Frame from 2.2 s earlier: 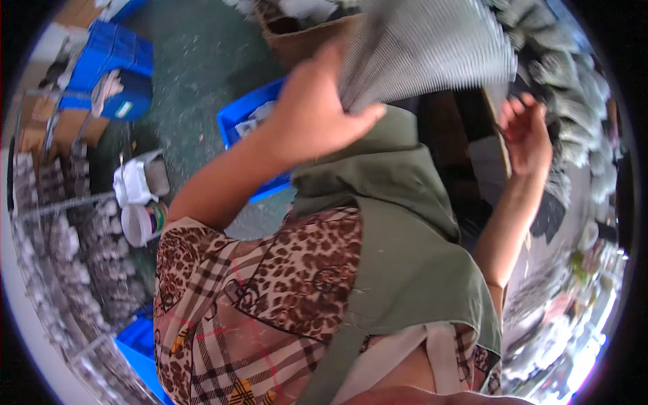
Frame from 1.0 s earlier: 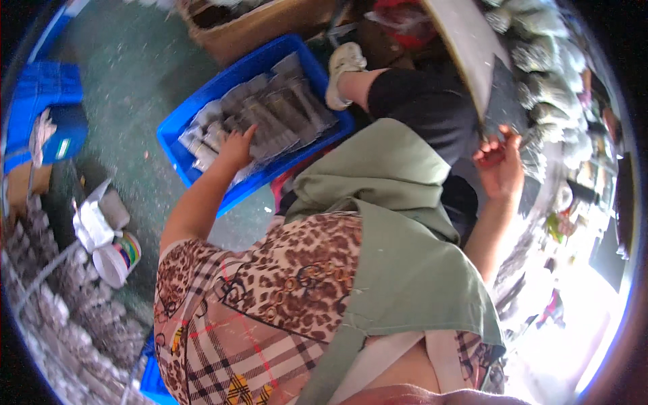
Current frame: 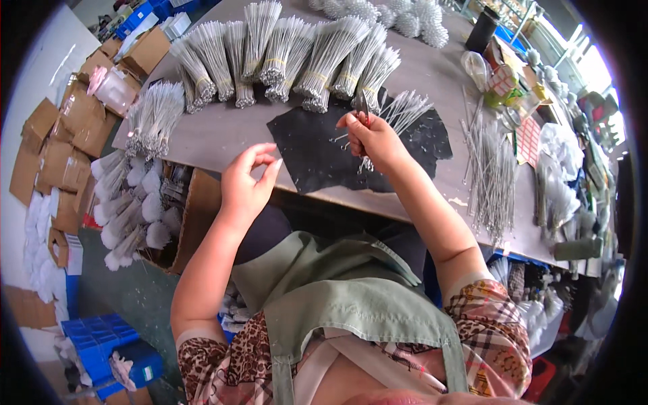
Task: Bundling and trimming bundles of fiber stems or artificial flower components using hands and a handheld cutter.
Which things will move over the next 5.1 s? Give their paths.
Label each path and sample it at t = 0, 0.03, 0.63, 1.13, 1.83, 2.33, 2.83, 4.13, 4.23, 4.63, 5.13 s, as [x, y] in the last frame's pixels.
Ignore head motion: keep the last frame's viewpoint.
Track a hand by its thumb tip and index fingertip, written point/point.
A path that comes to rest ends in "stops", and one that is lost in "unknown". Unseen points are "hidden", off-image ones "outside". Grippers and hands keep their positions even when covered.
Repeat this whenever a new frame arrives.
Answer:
bundle of white-tipped wire brushes: [258, 38] [258, 38] [264, 25] [265, 22] outside [285, 66] [308, 85] [330, 201] [332, 200] [333, 202] [343, 206]
red-handled thread snips: [362, 109] [362, 107] [356, 117] [374, 113] [382, 124] [375, 122] [354, 105] [380, 184] [385, 177] [370, 176] [358, 197]
left hand: [276, 164]/[269, 148] [279, 153]/[271, 137] [287, 63]/[252, 48] [279, 56]/[260, 52] [256, 5]/[259, 12] [290, 90]/[287, 73] [330, 125]/[319, 94] [344, 220]/[345, 202] [344, 221]/[345, 203] [345, 230]/[340, 203] [344, 244]/[339, 210]
right hand: [348, 117]/[341, 129] [348, 116]/[341, 128] [347, 121]/[345, 131] [360, 116]/[357, 125] [370, 117]/[372, 122] [362, 118]/[355, 119] [326, 134]/[335, 84] [357, 214]/[347, 186] [360, 201]/[352, 184] [355, 192]/[355, 185] [366, 198]/[363, 191]

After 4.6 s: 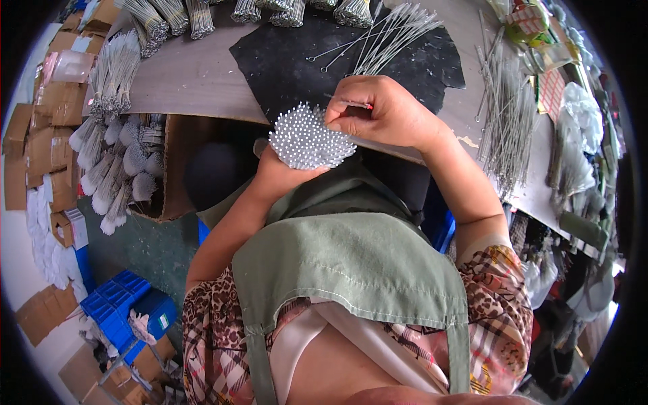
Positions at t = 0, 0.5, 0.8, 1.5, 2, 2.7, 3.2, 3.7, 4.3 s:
bundle of white-tipped wire brushes: [309, 139] [321, 144] [318, 153] [308, 142] [312, 144] [311, 146] [308, 141] [313, 136] [324, 132]
red-handled thread snips: [356, 104] [341, 130] [335, 129] [350, 130] [370, 144] [553, 54] [402, 118] [375, 161] [366, 170]
left hand: [330, 165]/[323, 132] [329, 180]/[324, 139] [326, 191]/[325, 148] [322, 182]/[321, 143] [325, 188]/[327, 143] [332, 175]/[341, 149] [329, 157]/[332, 135] [332, 158]/[323, 136] [330, 159]/[304, 144]
right hand: [337, 125]/[336, 116] [352, 131]/[348, 122] [348, 138]/[353, 128] [352, 137]/[349, 131] [356, 133]/[355, 130] [542, 54]/[539, 50] [378, 121]/[360, 122] [340, 167]/[333, 163] [336, 165]/[336, 155]

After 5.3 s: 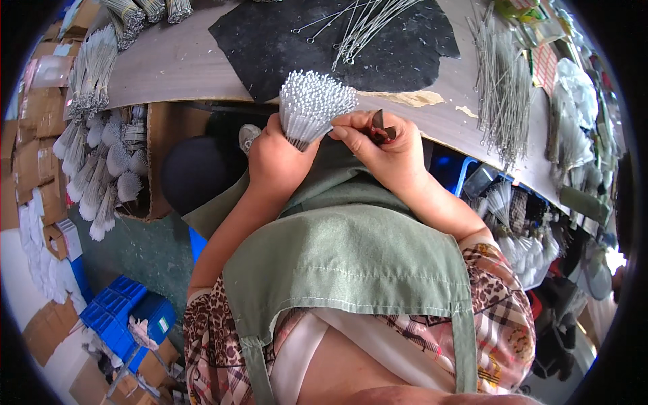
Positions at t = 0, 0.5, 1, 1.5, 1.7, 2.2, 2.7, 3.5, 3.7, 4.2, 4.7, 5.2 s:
bundle of white-tipped wire brushes: [314, 108] [313, 109] [313, 108] [311, 106] [308, 106] [297, 117] [293, 120] [289, 116] [290, 117] [296, 115] stops
red-handled thread snips: [381, 130] [359, 143] [373, 141] [363, 139] [354, 136] [359, 142] [363, 164] [344, 155] [349, 161] [357, 159] [346, 156] [366, 145]
left hand: [319, 133]/[290, 122] [318, 137]/[288, 120] [319, 134]/[291, 123] [322, 138]/[292, 118] [326, 140]/[293, 117] [321, 134]/[315, 108] [318, 134]/[320, 113] [320, 138]/[309, 116] stops
right hand: [341, 132]/[338, 127] [331, 141]/[336, 124] [335, 133]/[337, 127] [330, 143]/[328, 140] [323, 146]/[324, 143] [322, 152]/[327, 151] [325, 153]/[321, 140] [323, 145]/[326, 135] [324, 143]/[320, 131] [321, 153]/[325, 143] [322, 146]/[320, 139] [329, 142]/[328, 141]

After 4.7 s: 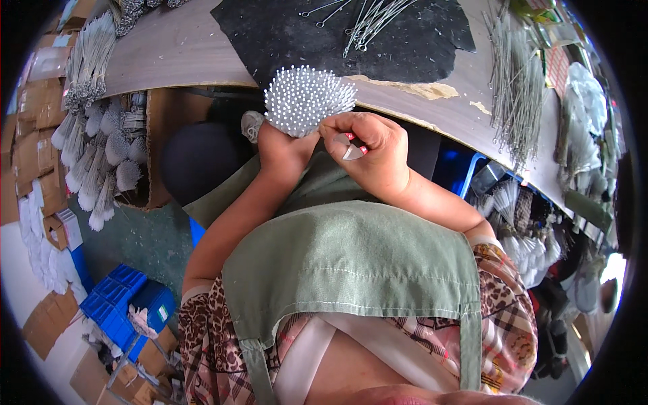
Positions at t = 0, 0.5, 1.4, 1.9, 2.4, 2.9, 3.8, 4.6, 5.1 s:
bundle of white-tipped wire brushes: [306, 101] [307, 101] [294, 111] [292, 110] [295, 111] [298, 110] [299, 108] [300, 112] [304, 120]
red-handled thread snips: [355, 148] [378, 136] [363, 160] [355, 160] [346, 166] [366, 163] [348, 154] [379, 143] [348, 155]
left hand: [321, 124]/[311, 108] [327, 122]/[316, 106] [316, 116]/[313, 102] [321, 122]/[322, 101] [315, 114]/[317, 100] [322, 123]/[324, 105] [325, 122]/[323, 101] [315, 118]/[317, 98] [306, 117]/[311, 100]
right hand: [331, 136]/[329, 129] [338, 132]/[337, 131] [328, 157]/[329, 147] [334, 177]/[330, 148] [335, 144]/[324, 126] [337, 142]/[336, 128] [334, 142]/[328, 123] [342, 145]/[342, 134] [358, 164]/[353, 173]

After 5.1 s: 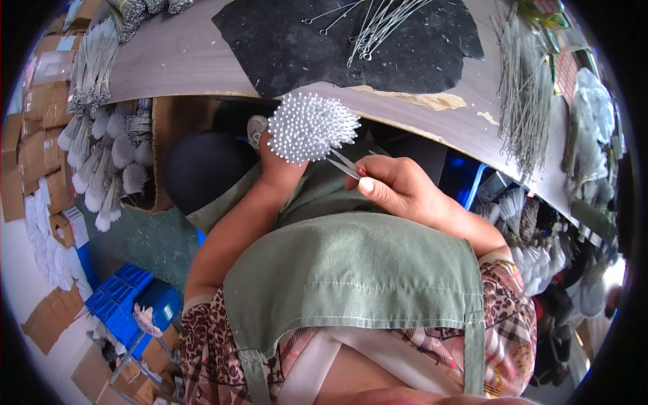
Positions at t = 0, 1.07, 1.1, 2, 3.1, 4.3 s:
bundle of white-tipped wire brushes: [309, 128] [311, 133] [311, 133] [311, 129] [311, 128] [296, 132]
red-handled thread snips: [351, 169] [348, 156] [348, 156] [347, 158] [344, 155] [356, 153]
left hand: [311, 125]/[316, 108] [296, 123]/[308, 106] [296, 122]/[308, 106] [293, 122]/[307, 105] [283, 120]/[302, 102] [319, 126]/[323, 112]
right hand: [361, 179]/[356, 185] [356, 169]/[353, 169] [357, 169]/[352, 170] [358, 165]/[346, 186] [348, 167]/[354, 172] [366, 164]/[360, 175]

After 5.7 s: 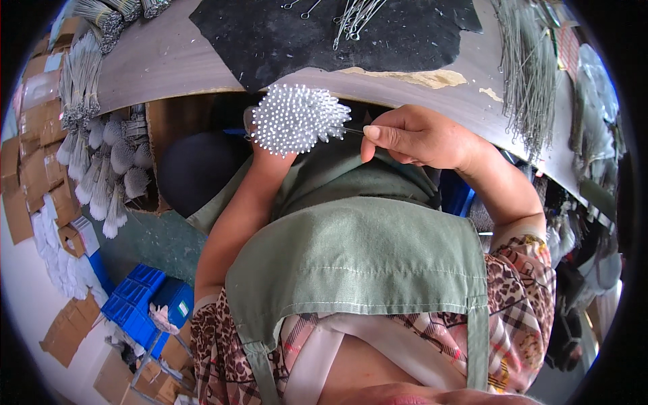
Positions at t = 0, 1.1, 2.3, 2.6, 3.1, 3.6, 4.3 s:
bundle of white-tipped wire brushes: [297, 119] [312, 108] [287, 93] [292, 98] [300, 105] [302, 104] [305, 92]
red-handled thread snips: [355, 131] [353, 107] [302, 38] [283, 48] [295, 59] [306, 64] outside
left hand: [314, 111]/[315, 104] [302, 107]/[304, 95] [308, 126]/[265, 100] [309, 140]/[268, 97] [300, 151]/[301, 133] [306, 151]/[305, 123] [315, 146]/[299, 107]
right hand: [366, 131]/[371, 157] [333, 127]/[336, 114] [305, 60]/[301, 42] [300, 68]/[294, 54] [321, 71]/[324, 60] [335, 75]/[335, 60] outside

